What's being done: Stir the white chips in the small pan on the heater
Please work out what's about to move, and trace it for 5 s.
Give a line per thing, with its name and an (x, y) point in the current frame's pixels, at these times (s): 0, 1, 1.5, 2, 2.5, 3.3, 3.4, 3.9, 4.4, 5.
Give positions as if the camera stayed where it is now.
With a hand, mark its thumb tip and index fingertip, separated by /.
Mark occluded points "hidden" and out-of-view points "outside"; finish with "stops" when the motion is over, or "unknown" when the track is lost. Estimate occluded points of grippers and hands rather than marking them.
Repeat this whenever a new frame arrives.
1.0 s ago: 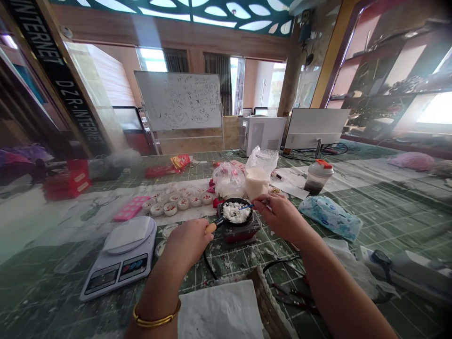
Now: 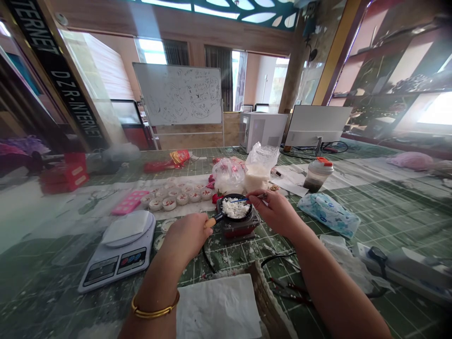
thin blue stirring stick: (243, 199) (247, 196) (251, 199) (252, 200) (246, 209) (243, 207) (246, 202) (250, 196) (239, 205) (252, 196)
right hand: (251, 198)/(247, 200) (252, 196)/(247, 198) (259, 195)/(256, 200) (262, 195)/(258, 200) (256, 200)/(253, 207) (256, 199)/(253, 204) (257, 197)/(254, 202) (257, 193)/(254, 196) (251, 200)/(246, 202) (260, 193)/(257, 197)

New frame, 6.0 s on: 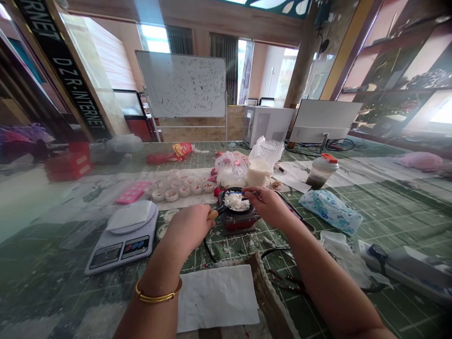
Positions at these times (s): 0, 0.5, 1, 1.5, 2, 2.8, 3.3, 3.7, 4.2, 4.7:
thin blue stirring stick: (242, 195) (243, 195) (253, 189) (249, 196) (255, 190) (253, 197) (249, 202) (253, 198) (253, 191) (249, 202)
right hand: (250, 192)/(245, 193) (252, 194)/(247, 195) (262, 187)/(258, 190) (262, 190)/(257, 196) (266, 186)/(262, 191) (264, 190)/(260, 195) (262, 194)/(258, 199) (266, 190)/(262, 193) (262, 187)/(258, 189) (264, 192)/(260, 196)

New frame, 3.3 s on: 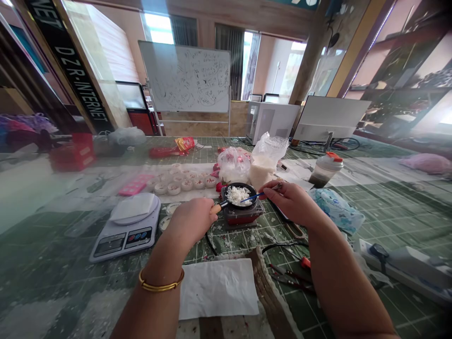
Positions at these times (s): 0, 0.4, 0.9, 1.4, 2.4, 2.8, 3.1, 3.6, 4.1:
thin blue stirring stick: (252, 197) (256, 193) (257, 186) (251, 197) (258, 183) (244, 193) (244, 191) (249, 194) (250, 195)
right hand: (266, 189)/(261, 194) (270, 186)/(265, 189) (265, 182)/(262, 184) (267, 187)/(263, 191) (270, 179)/(266, 180) (259, 187)/(255, 188) (259, 186)/(254, 188) (263, 185)/(259, 188) (264, 188)/(259, 191)

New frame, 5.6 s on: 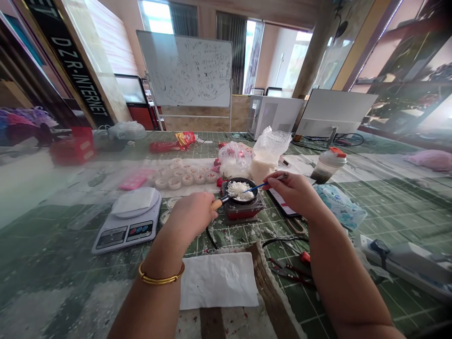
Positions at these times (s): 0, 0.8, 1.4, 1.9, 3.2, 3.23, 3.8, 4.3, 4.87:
thin blue stirring stick: (255, 187) (256, 179) (254, 189) (255, 188) (246, 191) (248, 191) (240, 191) (248, 184) (246, 185)
right hand: (270, 180)/(266, 184) (267, 175)/(263, 177) (267, 180)/(262, 184) (269, 180)/(266, 183) (260, 186)/(256, 188) (261, 185)/(257, 188) (257, 185)/(252, 187) (259, 180)/(255, 183) (256, 181)/(252, 183)

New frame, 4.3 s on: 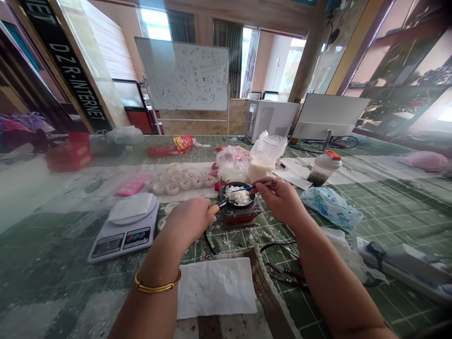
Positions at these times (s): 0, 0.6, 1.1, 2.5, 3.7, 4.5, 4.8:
thin blue stirring stick: (244, 189) (243, 190) (242, 185) (243, 187) (237, 188) (248, 191) (255, 193)
right hand: (256, 186)/(251, 188) (252, 186)/(249, 188) (253, 185)/(249, 185) (253, 186)/(249, 188) (248, 189)/(243, 188) (262, 185)/(258, 188) (265, 186)/(263, 192)

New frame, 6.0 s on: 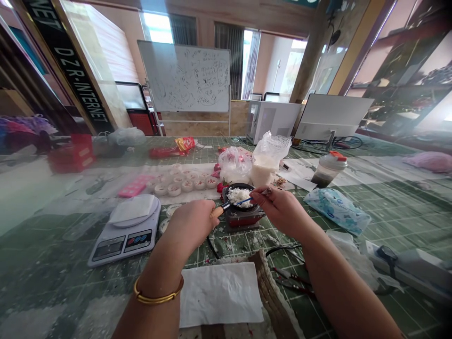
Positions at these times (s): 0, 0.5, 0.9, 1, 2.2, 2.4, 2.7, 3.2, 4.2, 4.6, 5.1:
thin blue stirring stick: (244, 201) (250, 192) (249, 191) (250, 189) (243, 189) (239, 192) (237, 192) (244, 190) (259, 190) (255, 194) (248, 196)
right hand: (259, 192)/(255, 196) (262, 188)/(258, 190) (259, 189)/(254, 190) (259, 189)/(254, 189) (254, 190)/(249, 190) (253, 191)/(247, 191) (251, 193)/(245, 191) (255, 190)/(249, 189) (268, 188)/(263, 190) (264, 193)/(259, 195) (260, 192)/(254, 192)

